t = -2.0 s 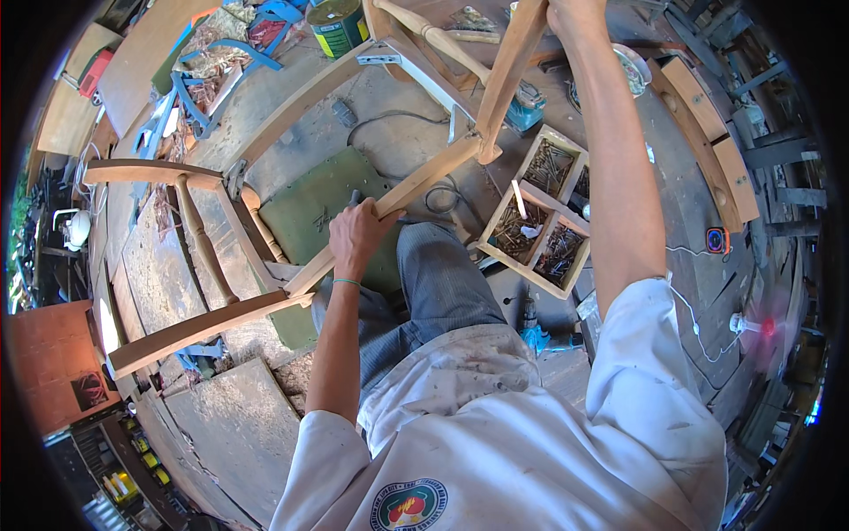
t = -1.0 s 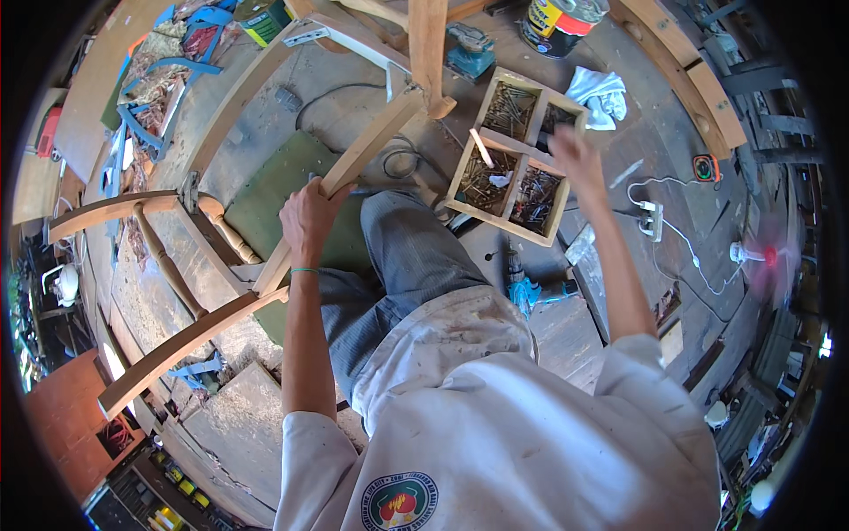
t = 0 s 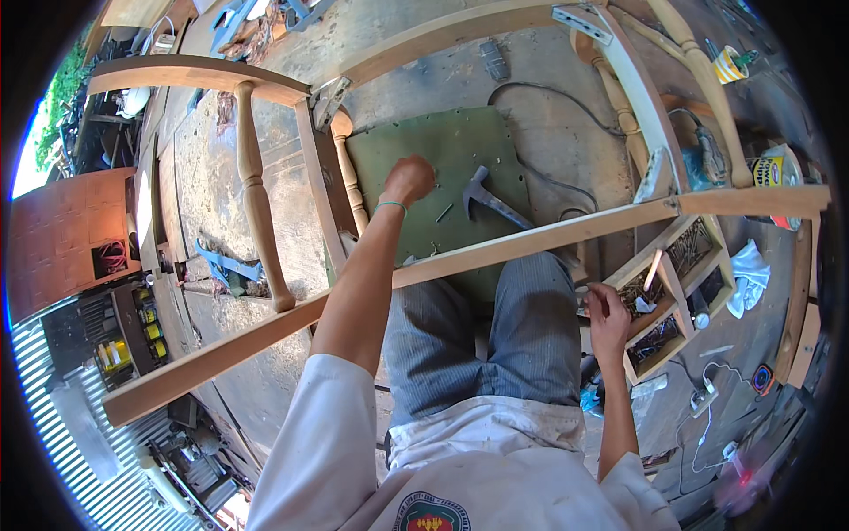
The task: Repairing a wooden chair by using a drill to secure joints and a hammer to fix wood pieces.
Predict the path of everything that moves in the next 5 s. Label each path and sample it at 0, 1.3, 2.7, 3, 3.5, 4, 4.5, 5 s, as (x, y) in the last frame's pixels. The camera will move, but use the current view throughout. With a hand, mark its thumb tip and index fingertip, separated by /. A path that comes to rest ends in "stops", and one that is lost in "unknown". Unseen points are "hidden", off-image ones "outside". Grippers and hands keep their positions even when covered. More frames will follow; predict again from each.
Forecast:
metal claw hammer: (496, 204) (626, 342) (730, 359) (731, 359) (746, 370) (731, 389) (717, 357) (714, 330)
small metal nail: hidden (648, 177) (658, 188) (663, 190) (665, 197) (658, 191) (664, 189) (667, 193)
left hand: (427, 181)/(427, 177) (661, 188)/(658, 180) (662, 199)/(663, 193) (661, 200)/(662, 193) (659, 199)/(666, 190) (661, 198)/(660, 192) (666, 201)/(666, 195) (667, 201)/(666, 197)
right hand: (593, 295)/(591, 289) (593, 337)/(608, 332) (702, 307)/(722, 267) (706, 308)/(727, 270) (717, 318)/(743, 287) (699, 318)/(723, 280) (705, 312)/(725, 277) (704, 303)/(721, 266)

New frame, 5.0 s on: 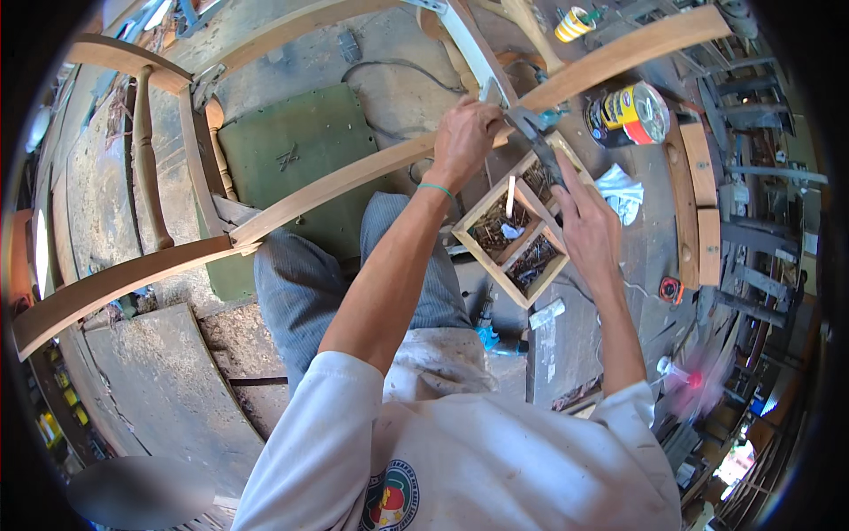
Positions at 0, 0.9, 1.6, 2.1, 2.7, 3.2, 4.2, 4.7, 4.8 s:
metal claw hammer: (541, 146) (566, 164) (549, 142) (558, 134) (571, 144) (572, 145) (537, 142) (536, 139) (550, 135)
left hand: (503, 123)/(502, 121) (494, 130)/(504, 115) (491, 125)/(503, 117) (486, 122)/(484, 105) (488, 128)/(476, 120) stops
right hand: (559, 190)/(562, 149) (580, 206)/(588, 164) (566, 196)/(571, 152) (576, 196)/(578, 150) (575, 200)/(573, 158) (579, 202)/(580, 169) (563, 193)/(566, 163) stops

